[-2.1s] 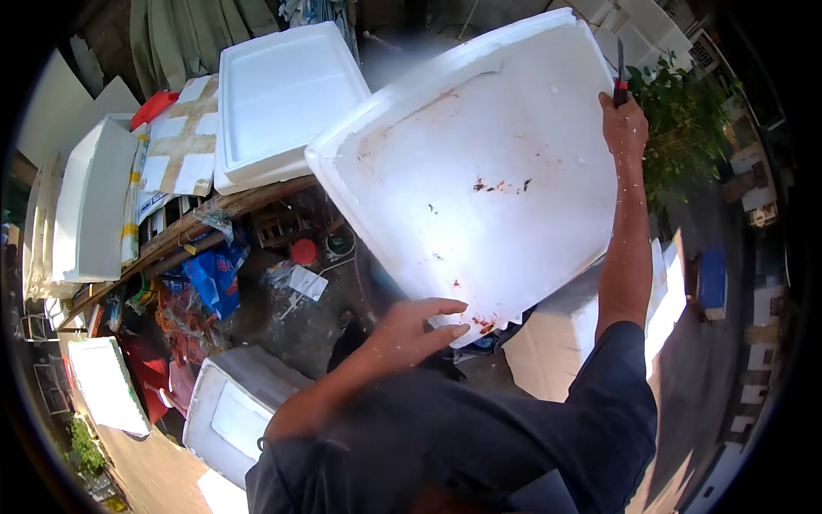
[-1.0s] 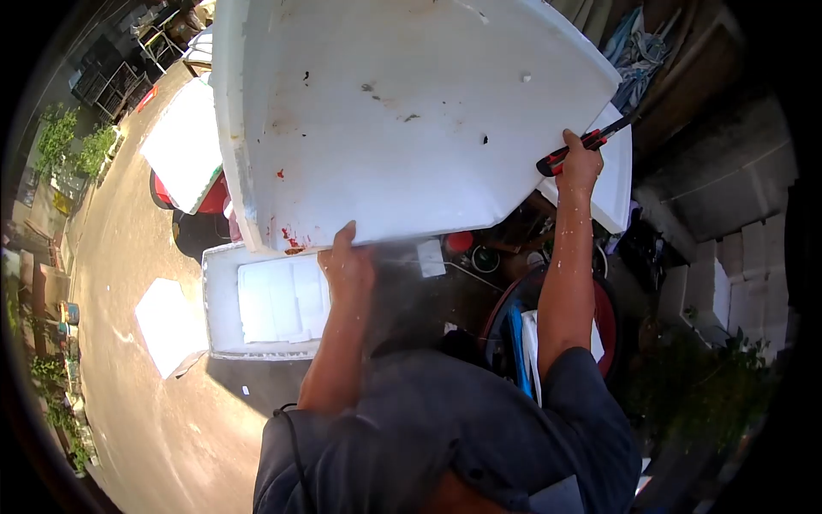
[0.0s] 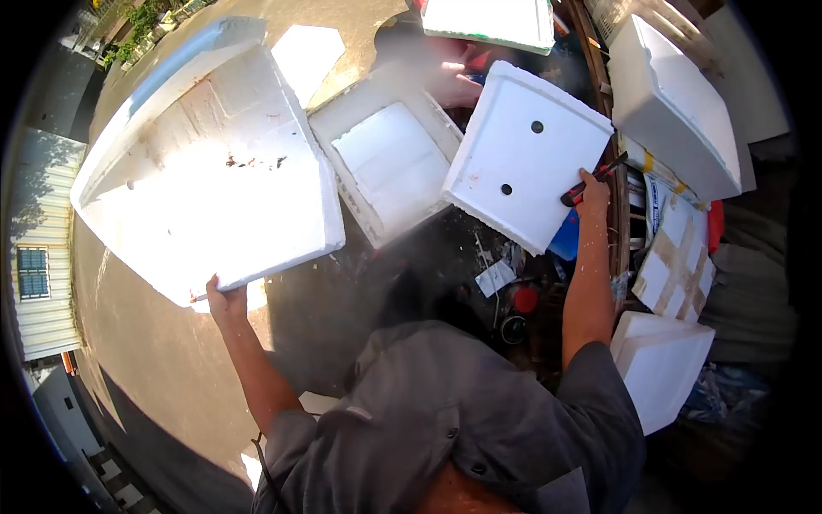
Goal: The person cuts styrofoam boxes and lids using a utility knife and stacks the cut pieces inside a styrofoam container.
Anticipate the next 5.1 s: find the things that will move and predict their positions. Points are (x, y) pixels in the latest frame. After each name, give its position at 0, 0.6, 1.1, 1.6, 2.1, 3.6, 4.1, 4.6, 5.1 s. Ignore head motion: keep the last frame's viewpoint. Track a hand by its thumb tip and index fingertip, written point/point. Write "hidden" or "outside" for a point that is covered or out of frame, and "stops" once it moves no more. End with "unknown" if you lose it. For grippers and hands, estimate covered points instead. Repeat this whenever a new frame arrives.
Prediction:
red and black utility knife: (591, 182) (445, 166) (425, 175) (421, 173) (416, 203) (343, 190) (474, 221) (371, 216) (374, 223)
large stained styrofoam box: (212, 173) (228, 246) (229, 254) (282, 246) (282, 189) stops
white styrofoam panel with two holes: (527, 157) (411, 145) (395, 156) (390, 154) (367, 197) (352, 263) (340, 267) (322, 270) (330, 270)
left hand: (217, 277)/(222, 265) (240, 319)/(245, 313) (239, 325)/(245, 319) (253, 298)/(266, 306) (293, 127)/(286, 82) (291, 181)/(289, 193) (276, 187)/(277, 199) (263, 186)/(264, 195) (275, 189)/(276, 207)
right hand: (582, 169)/(584, 169) (439, 152)/(441, 158) (419, 161)/(418, 165) (416, 159)/(412, 162) (398, 196)/(393, 200) (350, 197)/(361, 191) (466, 225)/(472, 216) (366, 224)/(373, 217) (369, 230)/(374, 229)

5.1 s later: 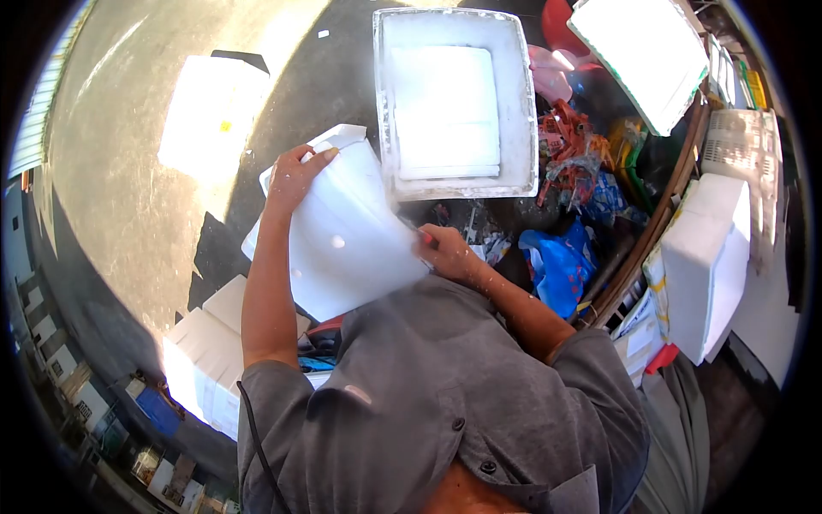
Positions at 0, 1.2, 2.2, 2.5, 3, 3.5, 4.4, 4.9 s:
red and black utility knife: (424, 238) (468, 149) (560, 213) (489, 137) (425, 117) (438, 120) (400, 118) (203, 95)
large stained styrofoam box: (337, 139) (337, 139) (337, 139) (337, 139) (337, 139) (337, 139) (227, 170) (129, 235)
white styrofoam panel with two holes: (349, 234) (316, 263) (532, 123) (487, 94) (453, 87) stops
left hand: (333, 151)/(322, 165) (298, 174)/(287, 190) (400, 128)/(388, 120) (372, 167)/(362, 162) (354, 178)/(347, 176) (359, 199)/(358, 206) (285, 245)/(283, 250) (180, 269)/(166, 262)
right hand: (417, 245)/(420, 241) (470, 155)/(471, 154) (547, 198)/(552, 189) (470, 142)/(483, 136) (419, 124)/(426, 119) (429, 124)/(431, 124) (386, 126)/(390, 126) (212, 102)/(203, 75)

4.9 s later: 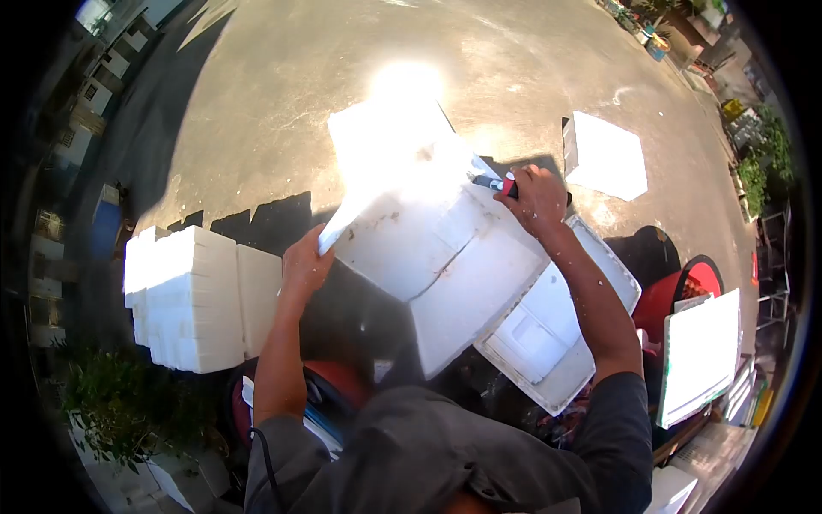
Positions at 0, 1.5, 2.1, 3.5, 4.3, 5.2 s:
red and black utility knife: (501, 186) (630, 427) (635, 472) (574, 474) hidden (512, 447)
large stained styrofoam box: (430, 231) (635, 310) (565, 229) (662, 282) outside outside
yellow-stained styrofoam panel with two holes: hidden hidden (662, 429) (602, 445) (500, 497) (534, 401)
left hand: (331, 247)/(323, 226) (576, 324)/(576, 309) (540, 258)/(535, 244) (628, 271)/(626, 246) outside (506, 369)/(500, 374)
right hand: (501, 199)/(515, 177) (636, 410)/(630, 421) (643, 457)/(637, 463) (574, 466)/(567, 471) (481, 512)/(470, 507) (511, 438)/(509, 433)

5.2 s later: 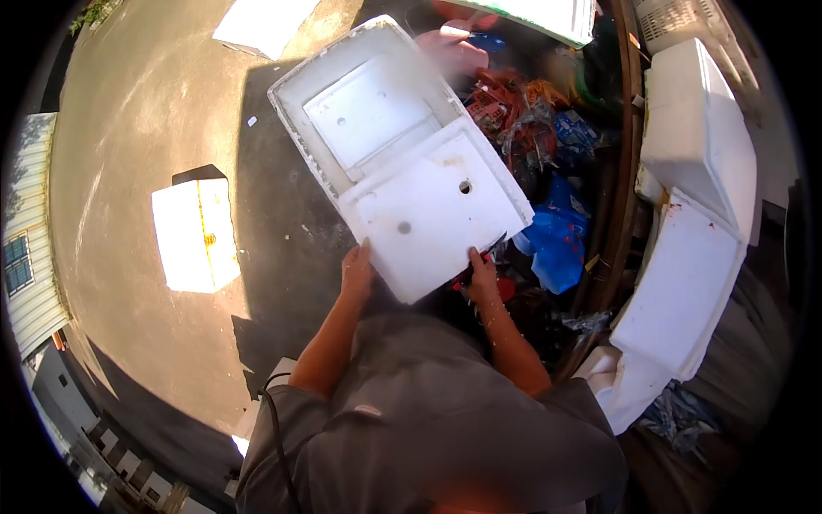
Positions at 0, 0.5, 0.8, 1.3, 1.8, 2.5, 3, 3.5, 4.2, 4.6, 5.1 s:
red and black utility knife: (485, 254) (461, 240) (461, 239) (428, 230) (502, 179) (490, 157) (493, 160) (484, 158) (459, 187) (403, 187) (401, 140)
yellow-stained styrofoam panel with two holes: (434, 212) (418, 195) (415, 196) (408, 196) (415, 194) (416, 187) (414, 188) (402, 189) (378, 213) (361, 226) (254, 265)
left hand: (368, 243)/(376, 248) (366, 227)/(362, 231) (368, 227)/(364, 236) (367, 227)/(361, 237) (366, 225)/(360, 235) (367, 224)/(360, 235) (372, 226)/(361, 234) (351, 225)/(343, 234) (331, 260)/(319, 275) (331, 264)/(332, 260) (185, 292)/(190, 281)
right hand: (470, 253)/(467, 249) (453, 230)/(449, 234) (455, 231)/(455, 239) (418, 229)/(422, 227) (488, 182)/(503, 177) (482, 171)/(493, 159) (481, 168)/(494, 156) (468, 161)/(483, 158) (443, 196)/(455, 190) (394, 197)/(399, 188) (394, 152)/(392, 145)

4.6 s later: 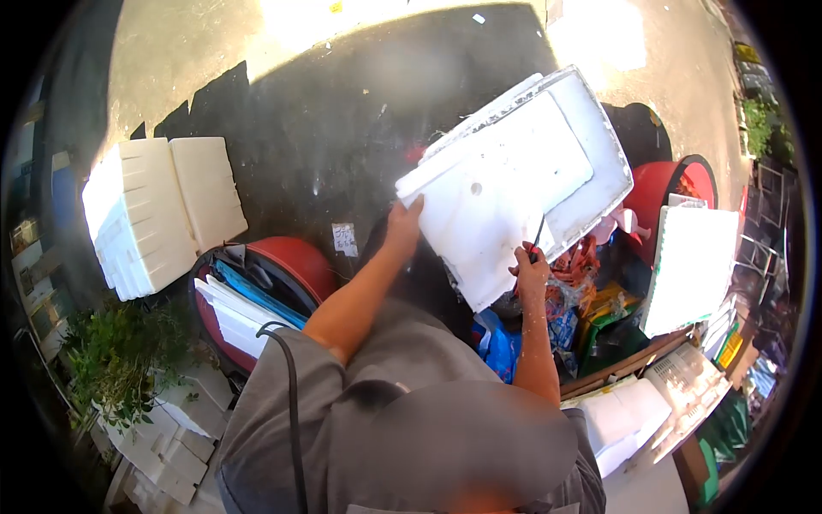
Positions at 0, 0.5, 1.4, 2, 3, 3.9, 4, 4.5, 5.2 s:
red and black utility knife: (530, 254) (596, 271) (500, 193) (472, 199) (473, 336) (573, 201) (551, 180) (523, 175) (539, 142)
yellow-stained styrofoam panel with two holes: (478, 221) (456, 153) (430, 244) (390, 233) (402, 203) (465, 228) (466, 227) (451, 209) (478, 227)
left hand: (421, 198)/(421, 194) (374, 39)/(383, 39) (415, 87)/(429, 92) (408, 81)/(423, 112) (404, 81)/(424, 97) (436, 67)/(429, 82) (439, 75)/(429, 82) (435, 75)/(425, 96) (481, 86)/(461, 108)
right hand: (521, 250)/(524, 247) (588, 269)/(587, 259) (501, 154)/(482, 170) (470, 156)/(458, 178) (470, 291)/(451, 311) (546, 232)/(542, 223) (528, 217)/(532, 219) (519, 196)/(535, 201) (530, 165)/(536, 162)

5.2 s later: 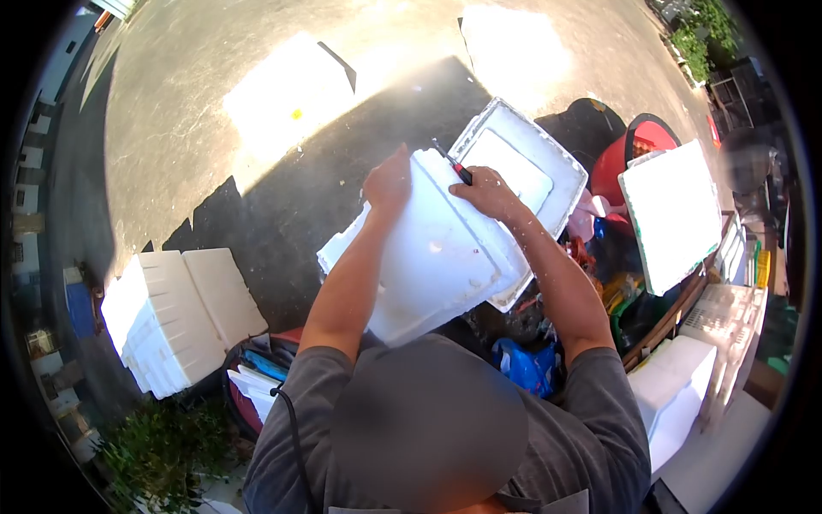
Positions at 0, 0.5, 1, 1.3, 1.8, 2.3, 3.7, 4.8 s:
red and black utility knife: (459, 170) (542, 201) (513, 217) (480, 175) (477, 198) (457, 219) (455, 232) (454, 221)
yellow-stained styrofoam panel with two holes: (439, 251) (365, 260) (332, 282) (394, 255) (388, 257) (368, 263) (391, 264) (393, 260)
left hand: (404, 148)/(401, 169) (304, 169)/(308, 189) (274, 205)/(287, 213) (409, 168)/(406, 173) (423, 186)/(410, 189) (375, 203)/(366, 210) (390, 201)/(391, 207) (392, 197)/(388, 202)
right hand: (456, 189)/(464, 186) (530, 207)/(538, 206) (502, 214)/(503, 221) (468, 171)/(471, 177) (471, 187)/(468, 194) (448, 216)/(448, 220) (448, 228)/(449, 235) (449, 215)/(443, 218)

